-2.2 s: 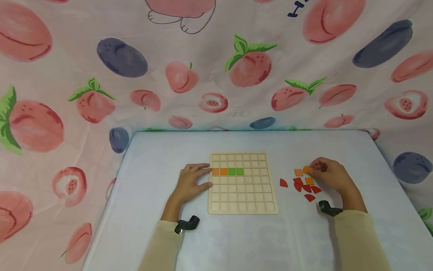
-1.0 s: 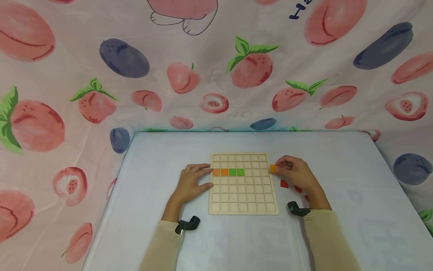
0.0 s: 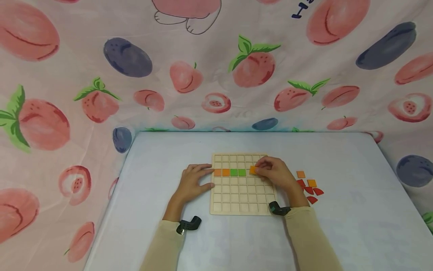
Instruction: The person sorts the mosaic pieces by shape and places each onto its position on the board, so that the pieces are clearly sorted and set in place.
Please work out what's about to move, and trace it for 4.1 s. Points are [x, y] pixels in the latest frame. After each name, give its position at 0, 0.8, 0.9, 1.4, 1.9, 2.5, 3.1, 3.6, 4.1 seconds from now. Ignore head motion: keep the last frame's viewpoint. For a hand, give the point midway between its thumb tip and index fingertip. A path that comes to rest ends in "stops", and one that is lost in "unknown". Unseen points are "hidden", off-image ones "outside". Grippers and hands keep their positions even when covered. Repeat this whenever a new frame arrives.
right hand: [256, 168] [253, 169] [253, 169] [252, 170] [252, 170] [252, 170] [255, 169] [276, 164] [293, 167]

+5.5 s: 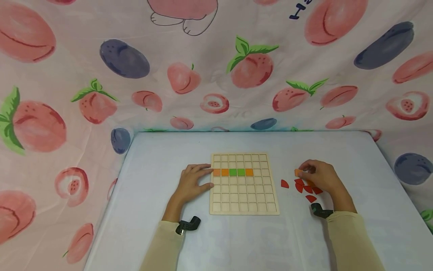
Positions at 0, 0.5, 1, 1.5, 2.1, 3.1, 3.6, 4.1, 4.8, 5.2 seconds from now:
light orange square tile: [298, 172] [293, 172] [286, 170] [276, 171] [264, 172] [258, 171] stops
right hand: [299, 172] [296, 171] [287, 168] [277, 168] [266, 169] [260, 168] stops

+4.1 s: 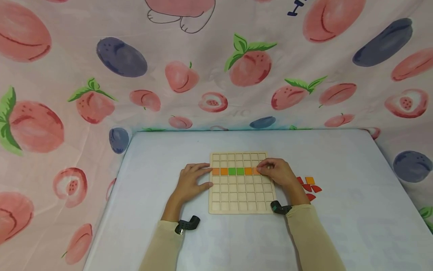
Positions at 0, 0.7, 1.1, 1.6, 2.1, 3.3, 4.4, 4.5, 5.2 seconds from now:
orange square tile: [310, 180] [310, 180] [310, 180] [310, 180] [310, 180] [309, 179] [303, 175] [300, 175] [279, 169]
right hand: [258, 168] [258, 168] [258, 168] [273, 165] [298, 165] [308, 179] [303, 174] [301, 173] [281, 168]

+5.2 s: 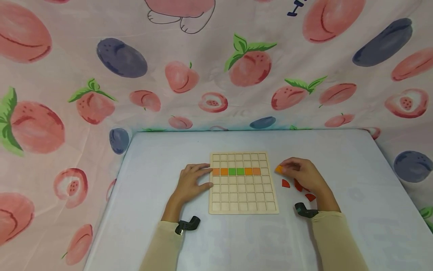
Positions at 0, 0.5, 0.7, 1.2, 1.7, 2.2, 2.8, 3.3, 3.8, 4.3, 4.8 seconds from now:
orange square tile: [279, 169] [269, 170] [266, 170] stops
right hand: [281, 168] [271, 168] [268, 168] [266, 167] [267, 167] [267, 168] [266, 168] [266, 168] [267, 168] [268, 166] [283, 170]

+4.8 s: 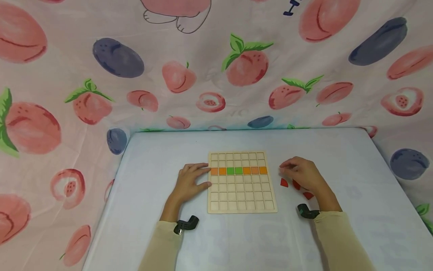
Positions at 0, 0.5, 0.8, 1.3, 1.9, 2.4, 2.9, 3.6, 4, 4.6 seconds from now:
red quarter-circle tile: [283, 182] [283, 182] [283, 182] [283, 182] [280, 181] [268, 175] [249, 174] [227, 176] [217, 177] [215, 178]
right hand: [281, 169] [283, 180] [283, 181] [282, 182] [280, 181] [267, 176] [249, 174] [226, 176] [219, 174] [217, 176]

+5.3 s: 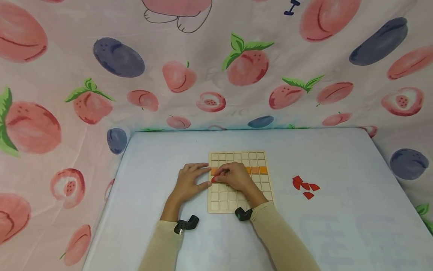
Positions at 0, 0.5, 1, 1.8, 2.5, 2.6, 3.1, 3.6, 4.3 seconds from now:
red quarter-circle tile: [296, 179] [296, 179] [296, 179] [296, 179] [296, 179] [296, 179] [296, 178] [296, 178] [285, 169]
right hand: [216, 177] [216, 177] [217, 177] [252, 168] [300, 171] [301, 173] [298, 177] [299, 178] [285, 168]

